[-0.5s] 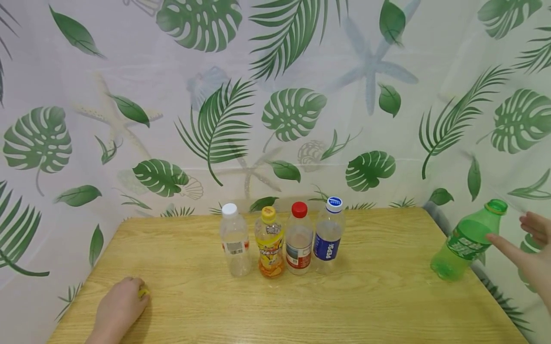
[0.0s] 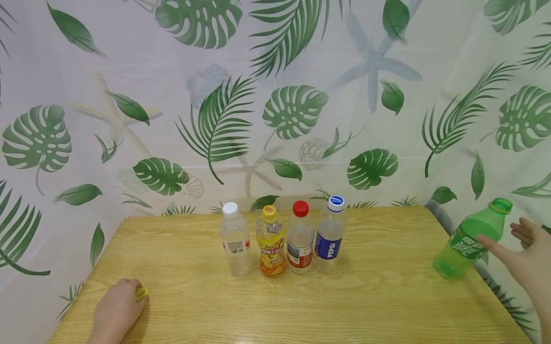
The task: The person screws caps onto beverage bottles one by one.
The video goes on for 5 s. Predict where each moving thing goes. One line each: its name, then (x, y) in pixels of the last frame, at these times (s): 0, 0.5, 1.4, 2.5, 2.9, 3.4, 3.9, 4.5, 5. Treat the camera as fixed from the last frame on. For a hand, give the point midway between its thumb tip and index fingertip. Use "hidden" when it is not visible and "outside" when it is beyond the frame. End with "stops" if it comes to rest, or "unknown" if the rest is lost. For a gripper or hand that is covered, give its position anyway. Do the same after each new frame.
green Sprite bottle: (472, 240) (472, 240) (471, 239) (470, 238) (467, 237) (465, 229) (452, 216) (423, 211) (401, 215)
right hand: (496, 219) (486, 223) (467, 226) (460, 232) (457, 231) (451, 225) (438, 211) (411, 203) (391, 208)

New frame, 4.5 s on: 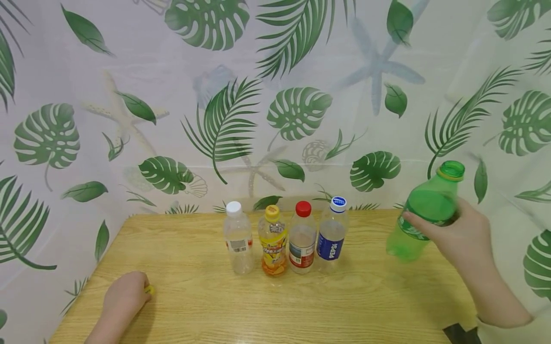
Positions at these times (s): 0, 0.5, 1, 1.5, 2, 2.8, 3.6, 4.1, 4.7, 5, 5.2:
green Sprite bottle: (425, 212) (403, 216) (381, 226) (361, 235) (340, 247) (311, 266) (292, 279) stops
right hand: (413, 205) (393, 210) (369, 217) (350, 227) (331, 240) (305, 256) (288, 266) stops

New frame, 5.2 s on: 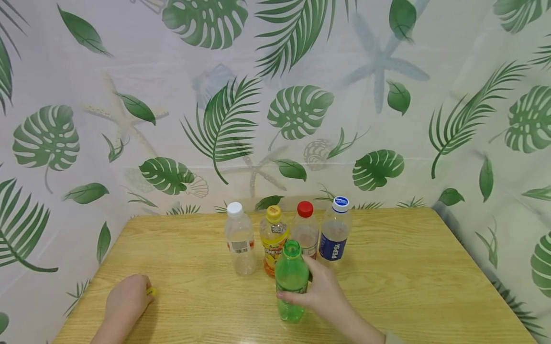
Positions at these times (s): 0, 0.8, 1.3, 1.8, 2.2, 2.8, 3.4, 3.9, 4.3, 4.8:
yellow bottle cap: (152, 291) (152, 291) (151, 291) (152, 293) (161, 297) (181, 292) (198, 281) (212, 275) (221, 266) (232, 254)
left hand: (172, 285) (171, 286) (172, 285) (170, 287) (173, 288) (197, 285) (211, 275) (222, 272) (230, 261) (239, 250)

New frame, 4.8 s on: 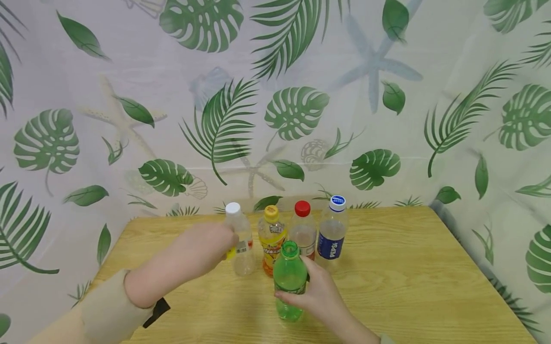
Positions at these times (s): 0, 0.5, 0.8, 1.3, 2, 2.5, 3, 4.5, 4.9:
yellow bottle cap: (231, 253) (241, 240) (253, 235) (276, 232) (292, 241) (292, 248) stops
left hand: (238, 249) (247, 241) (258, 235) (279, 233) (293, 239) (296, 244) (299, 249) stops

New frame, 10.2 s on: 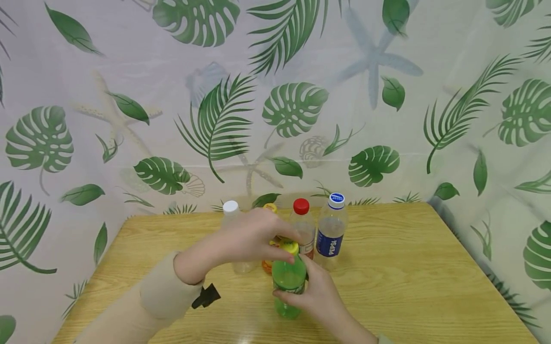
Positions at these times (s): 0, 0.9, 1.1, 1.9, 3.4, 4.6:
left hand: (307, 247) (304, 246) (306, 247) (300, 248) (304, 245) (291, 264)

